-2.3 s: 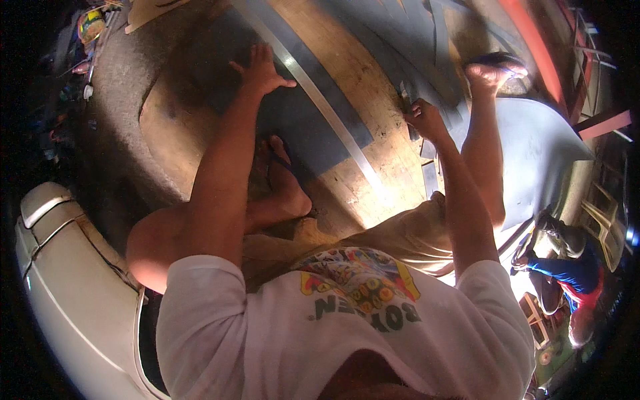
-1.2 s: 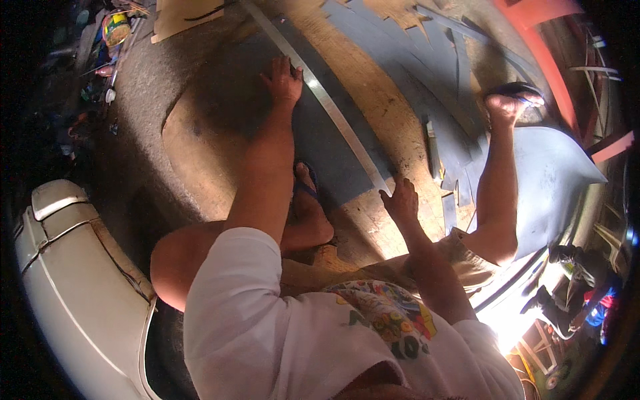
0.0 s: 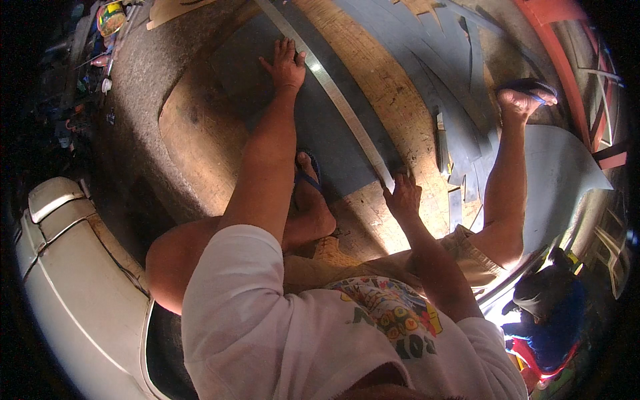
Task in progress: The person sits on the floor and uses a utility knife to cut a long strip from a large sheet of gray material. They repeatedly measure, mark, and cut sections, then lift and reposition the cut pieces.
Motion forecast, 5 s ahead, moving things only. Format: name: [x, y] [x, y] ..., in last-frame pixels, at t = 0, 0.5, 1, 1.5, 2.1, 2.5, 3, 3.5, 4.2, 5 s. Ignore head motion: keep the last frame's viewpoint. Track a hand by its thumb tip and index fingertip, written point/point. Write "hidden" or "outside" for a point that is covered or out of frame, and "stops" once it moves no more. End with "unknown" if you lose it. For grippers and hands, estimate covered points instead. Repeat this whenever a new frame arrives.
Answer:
long steel ruler: [329, 86] [327, 85] [343, 103] [343, 105] [333, 86] [333, 88] [346, 104] [332, 90] [331, 89] [344, 108]

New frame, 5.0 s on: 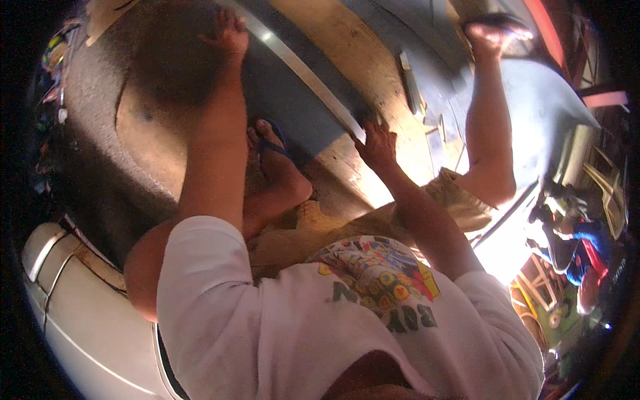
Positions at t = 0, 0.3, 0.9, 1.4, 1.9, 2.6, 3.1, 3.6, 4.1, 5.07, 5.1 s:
long steel ruler: [291, 60] [299, 62] [297, 62] [296, 62] [298, 61] [279, 48] stops
red and black utility knife: [410, 83] [410, 83] [410, 83] [410, 83] [410, 83] [411, 81] [429, 71] [469, 76] [456, 75] outside outside
left hand: [245, 18]/[233, 6] [250, 17]/[235, 4] [245, 16]/[232, 5] [245, 16]/[231, 4] [250, 15]/[231, 3] [261, 48]/[221, 17] [280, 60]/[246, 21] unknown
right hand: [358, 143]/[366, 121] [357, 142]/[367, 122] [358, 143]/[368, 122] [358, 142]/[368, 125] [357, 143]/[369, 123] [405, 82]/[419, 75] [443, 59]/[444, 57] [471, 62]/[468, 60] [451, 55]/[449, 54] outside [248, 0]/outside

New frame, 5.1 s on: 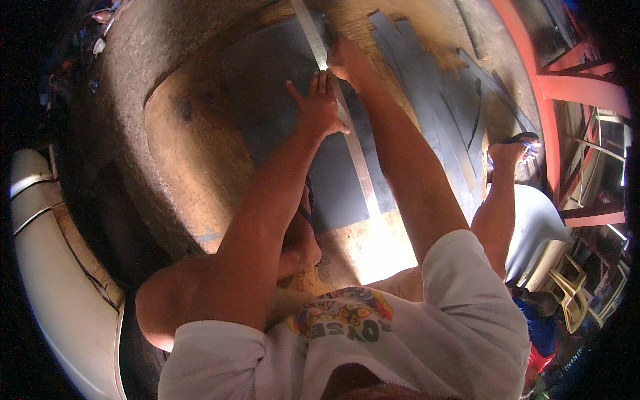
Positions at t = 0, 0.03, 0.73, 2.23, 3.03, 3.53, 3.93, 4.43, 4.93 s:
red and black utility knife: [332, 40] [330, 38] [325, 21] [340, 63] [357, 117] [367, 145] [363, 141] [370, 166] [379, 198]
left hand: [346, 131]/[328, 76] [345, 131]/[328, 76] [347, 129]/[332, 75] [348, 126]/[341, 76] [348, 125]/[327, 72] [348, 123]/[329, 75] [358, 161]/[348, 121] [359, 165]/[344, 124] [362, 172]/[346, 128]
right hand: [331, 55]/[333, 52] [329, 55]/[331, 54] [320, 43]/[321, 38] [333, 78]/[346, 67] [361, 134]/[359, 115] [370, 160]/[370, 144] [367, 156]/[370, 143] [373, 179]/[375, 163] [384, 213]/[386, 203]

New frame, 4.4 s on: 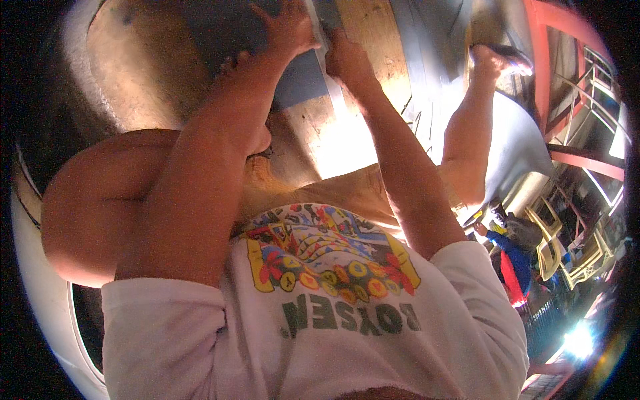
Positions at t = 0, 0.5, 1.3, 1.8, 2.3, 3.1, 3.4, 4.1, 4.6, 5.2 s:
red and black utility knife: [328, 35] [340, 72] [348, 103] [367, 87] outside [389, 17] stops
long gray strip: hidden hidden hidden [323, 13] [323, 13] [329, 11] [329, 8] [330, 8] [330, 10] outside
left hand: [317, 40]/outside [319, 44]/outside [326, 55]/[306, 8] [324, 56]/[306, 11] outside outside outside outside outside outside
right hand: [332, 50]/[334, 33] [347, 90]/[349, 79] [353, 124]/[356, 112] [371, 106]/[377, 93] outside outside outside outside outside outside

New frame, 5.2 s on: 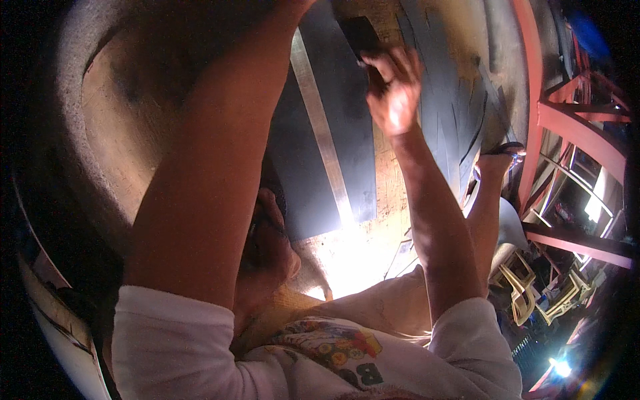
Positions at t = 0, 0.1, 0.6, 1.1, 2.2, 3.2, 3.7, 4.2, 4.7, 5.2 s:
long gray strip: [352, 80] [360, 74] [353, 100] [377, 163] [480, 276] [500, 245] [541, 250] [515, 276] [529, 246] [329, 158]
left hand: outside outside [312, 14]/outside [316, 116]/[319, 70] [456, 278]/[454, 265] unknown
right hand: [374, 76]/[364, 58] [388, 131]/[381, 112] [411, 184]/[415, 168] [409, 258]/[408, 253] [533, 336]/[543, 328] [403, 279]/[408, 265] [399, 262]/[399, 231] [398, 274]/[407, 247] [427, 264]/[432, 241] [348, 220]/[364, 206]

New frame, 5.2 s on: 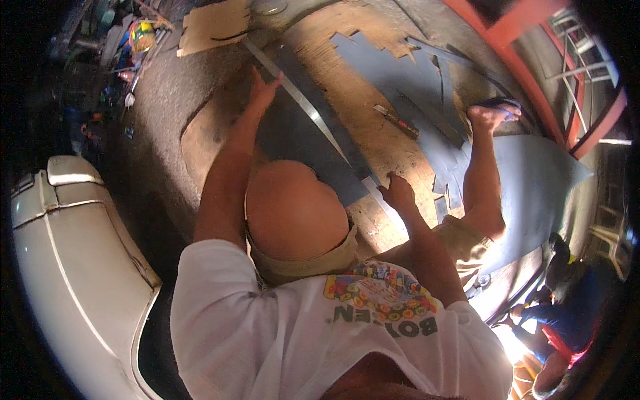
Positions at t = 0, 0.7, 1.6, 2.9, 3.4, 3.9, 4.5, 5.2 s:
long steel ruler: [312, 113] [303, 110] [338, 97] [356, 98] stops
long gray strip: [325, 135] [318, 133] [318, 133] [318, 133] [317, 120] [334, 137] [340, 145] [339, 140]
right hand: [372, 188]/[383, 176] [370, 197]/[379, 182] [390, 167]/[400, 158] [372, 171]/[380, 157] [346, 178]/[360, 164] [365, 198]/[376, 185] stops

